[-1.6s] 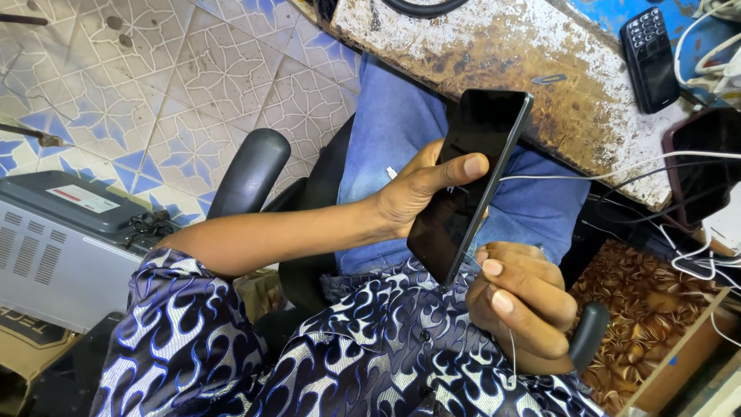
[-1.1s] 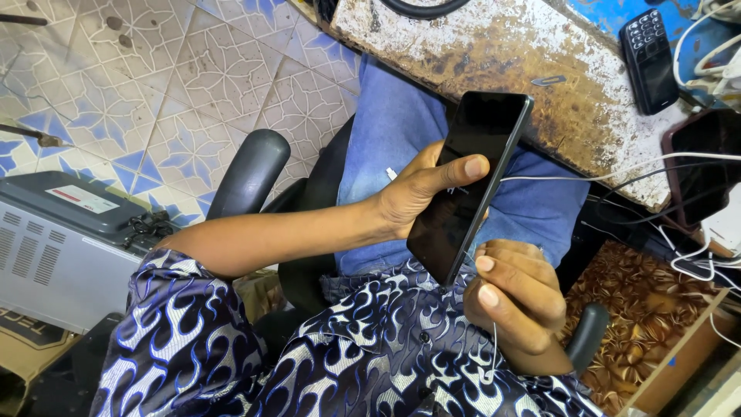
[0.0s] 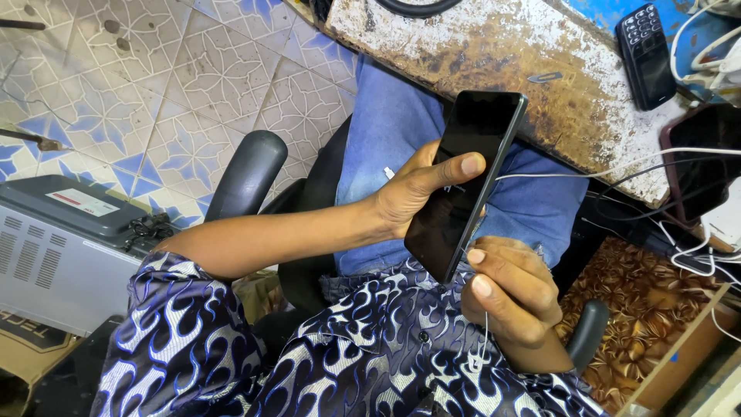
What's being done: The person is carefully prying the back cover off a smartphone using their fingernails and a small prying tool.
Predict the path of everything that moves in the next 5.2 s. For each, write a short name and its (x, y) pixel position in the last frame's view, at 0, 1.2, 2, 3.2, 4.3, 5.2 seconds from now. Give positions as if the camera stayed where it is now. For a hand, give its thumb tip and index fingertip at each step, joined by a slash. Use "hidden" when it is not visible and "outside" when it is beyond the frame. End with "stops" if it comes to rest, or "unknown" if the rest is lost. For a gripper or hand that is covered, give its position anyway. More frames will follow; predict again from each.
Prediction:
opened metal safety pin: (485, 337) (528, 326) (504, 323) (508, 325) (501, 323) (496, 318)
right hand: (472, 280)/(484, 284) (494, 276)/(508, 276) (482, 275)/(493, 274) (486, 280)/(497, 278) (481, 277)/(490, 275) (477, 269)/(488, 269)

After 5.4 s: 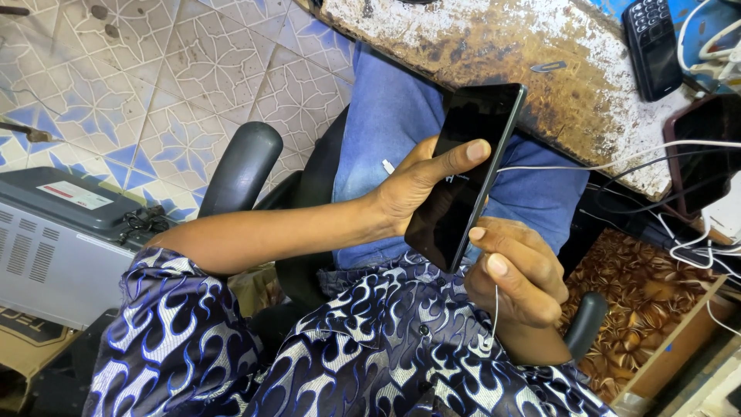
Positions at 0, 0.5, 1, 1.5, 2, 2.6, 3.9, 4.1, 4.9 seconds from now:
black smartphone: (465, 178) (462, 178) (460, 161) (447, 126) (445, 107) (448, 97) (449, 101) stops
opened metal safety pin: (497, 316) (494, 311) (580, 324) (549, 152) (533, 60) stops
left hand: (485, 153)/(483, 161) (479, 152)/(481, 162) (477, 132)/(468, 146) (467, 104)/(459, 102) (467, 90)/(442, 96) (478, 90)/(454, 84) (478, 96)/(454, 87) (478, 97)/(454, 86) (480, 105)/(458, 90)
right hand: (481, 262)/(490, 266) (475, 264)/(486, 261) (544, 265)/(568, 270) (544, 95)/(536, 80) (547, 93)/(543, 98) (477, 151)/(474, 154) (473, 160)/(472, 163) stops

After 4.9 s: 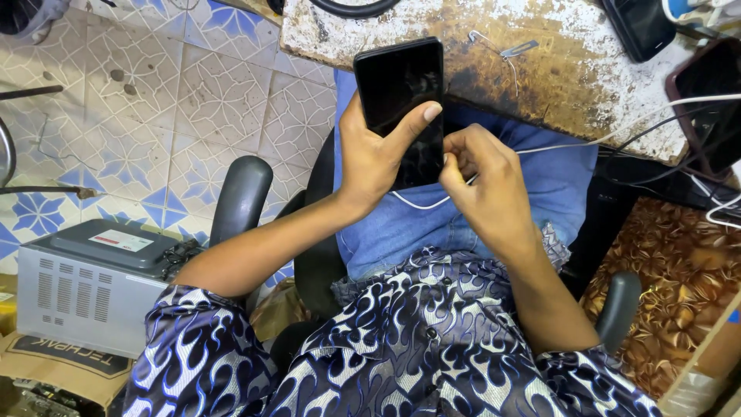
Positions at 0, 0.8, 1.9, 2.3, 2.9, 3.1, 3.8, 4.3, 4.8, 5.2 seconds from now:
black smartphone: (405, 110) (403, 103) (401, 99) (399, 96) (418, 113) (451, 127) (451, 155) (446, 162) (453, 169) (456, 166)
small black SIM tray: hidden hidden (450, 152) (453, 135) (456, 70) stops
left hand: (432, 106)/(410, 94) (428, 89)/(408, 77) (425, 81)/(410, 62) (423, 80)/(408, 56) (448, 129)/(422, 92) (461, 156)/(440, 133) (447, 178)/(428, 150) (439, 193)/(429, 154) (445, 207)/(442, 169) (457, 210)/(465, 158)
right hand: (450, 158)/(448, 158) (441, 157)/(447, 148) (466, 139)/(445, 140) (476, 128)/(460, 125) (483, 66)/(482, 53) (513, 114)/(486, 98) (495, 162)/(480, 145) (491, 168)/(474, 151) (504, 171)/(484, 147) (509, 165)/(499, 134)

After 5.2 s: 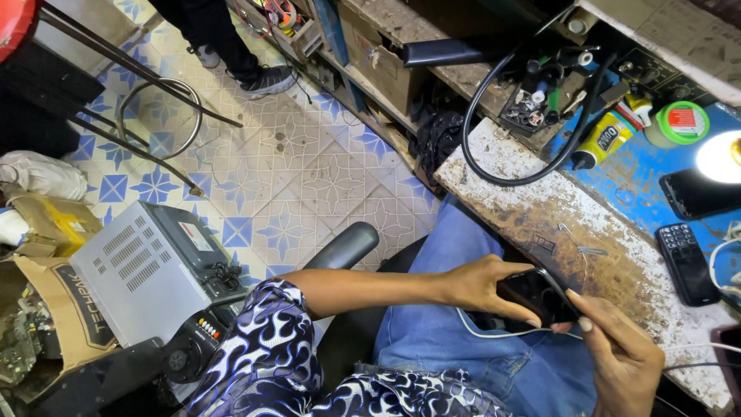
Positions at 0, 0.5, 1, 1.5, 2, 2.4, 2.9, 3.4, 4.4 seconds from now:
black smartphone: (538, 298) (521, 297) (523, 296) (524, 298) (518, 286) (512, 279) (509, 261) (490, 227) (516, 236)
left hand: (532, 327)/(548, 294) (539, 314)/(546, 278) (550, 305)/(543, 281) (556, 302)/(543, 283) (545, 290)/(531, 272) (544, 281)/(528, 266) (532, 259)/(519, 248) (498, 207)/(492, 211) (528, 255)/(510, 223)
right hand: (580, 316)/(577, 292) (576, 293)/(567, 275) (575, 286)/(567, 261) (577, 284)/(564, 261) (554, 286)/(551, 268) (545, 284)/(546, 267) (516, 297)/(523, 282) (522, 305)/(507, 281) (530, 301)/(536, 270)

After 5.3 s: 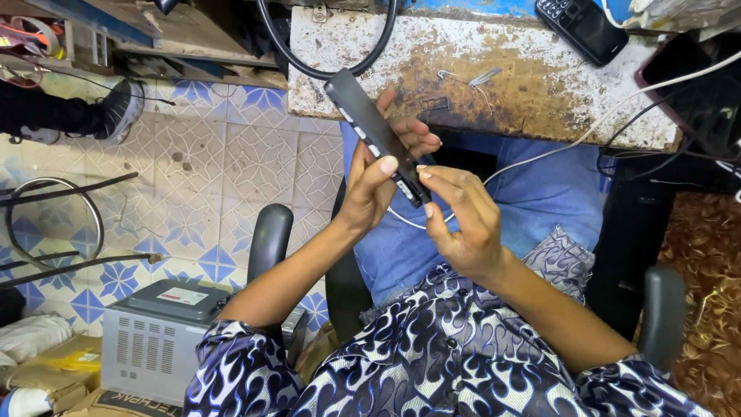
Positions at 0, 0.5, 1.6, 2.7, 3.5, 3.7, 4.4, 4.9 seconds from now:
black smartphone: (376, 139) (373, 142) (454, 156) (390, 139) (385, 147) (389, 147) (392, 150) (400, 152)
dark phone back cover: (380, 133) (379, 138) hidden (425, 125) (437, 126) (436, 131) (418, 159) (425, 160)
left hand: (394, 165)/(389, 92) (356, 164)/(415, 94) (457, 201)/(434, 119) (397, 171)/(433, 119) (392, 179)/(410, 130) (400, 177)/(428, 121) (372, 183)/(438, 108) (386, 185)/(440, 110)
right hand: (427, 200)/(420, 174) (419, 204)/(422, 175) (504, 154)/(487, 121) (454, 199)/(442, 164) (456, 192)/(432, 180) (455, 197)/(434, 179) (443, 206)/(445, 148) (426, 219)/(438, 152)

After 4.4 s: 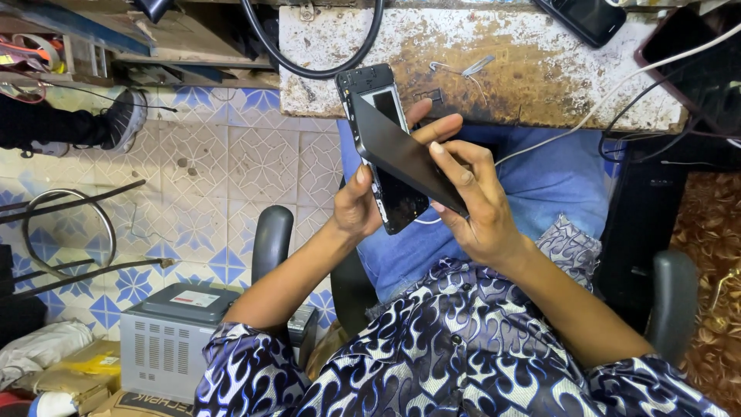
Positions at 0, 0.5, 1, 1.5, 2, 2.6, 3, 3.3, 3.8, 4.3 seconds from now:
black smartphone: (381, 148) (388, 149) (429, 157) (412, 143) (422, 174) (415, 148) (413, 151) (430, 145) (448, 125) (452, 132)
dark phone back cover: (408, 155) (416, 156) (404, 135) (447, 161) (454, 205) (465, 134) (467, 123) (456, 137) (420, 166) (442, 179)
left hand: (360, 183)/(427, 102) (374, 184)/(429, 104) (437, 181)/(413, 131) (354, 114)/(439, 117) (384, 130)/(439, 152) (384, 145)/(414, 123) (387, 151)/(414, 112) (374, 139)/(422, 116) (351, 136)/(404, 130) (381, 153)/(417, 140)
right hand: (435, 202)/(435, 143) (421, 215)/(429, 147) (419, 200)/(428, 154) (468, 176)/(445, 141) (480, 164)/(455, 159) (502, 173)/(504, 128) (481, 174)/(502, 131) (477, 181)/(496, 152) (439, 197)/(428, 196) (501, 143)/(501, 108)

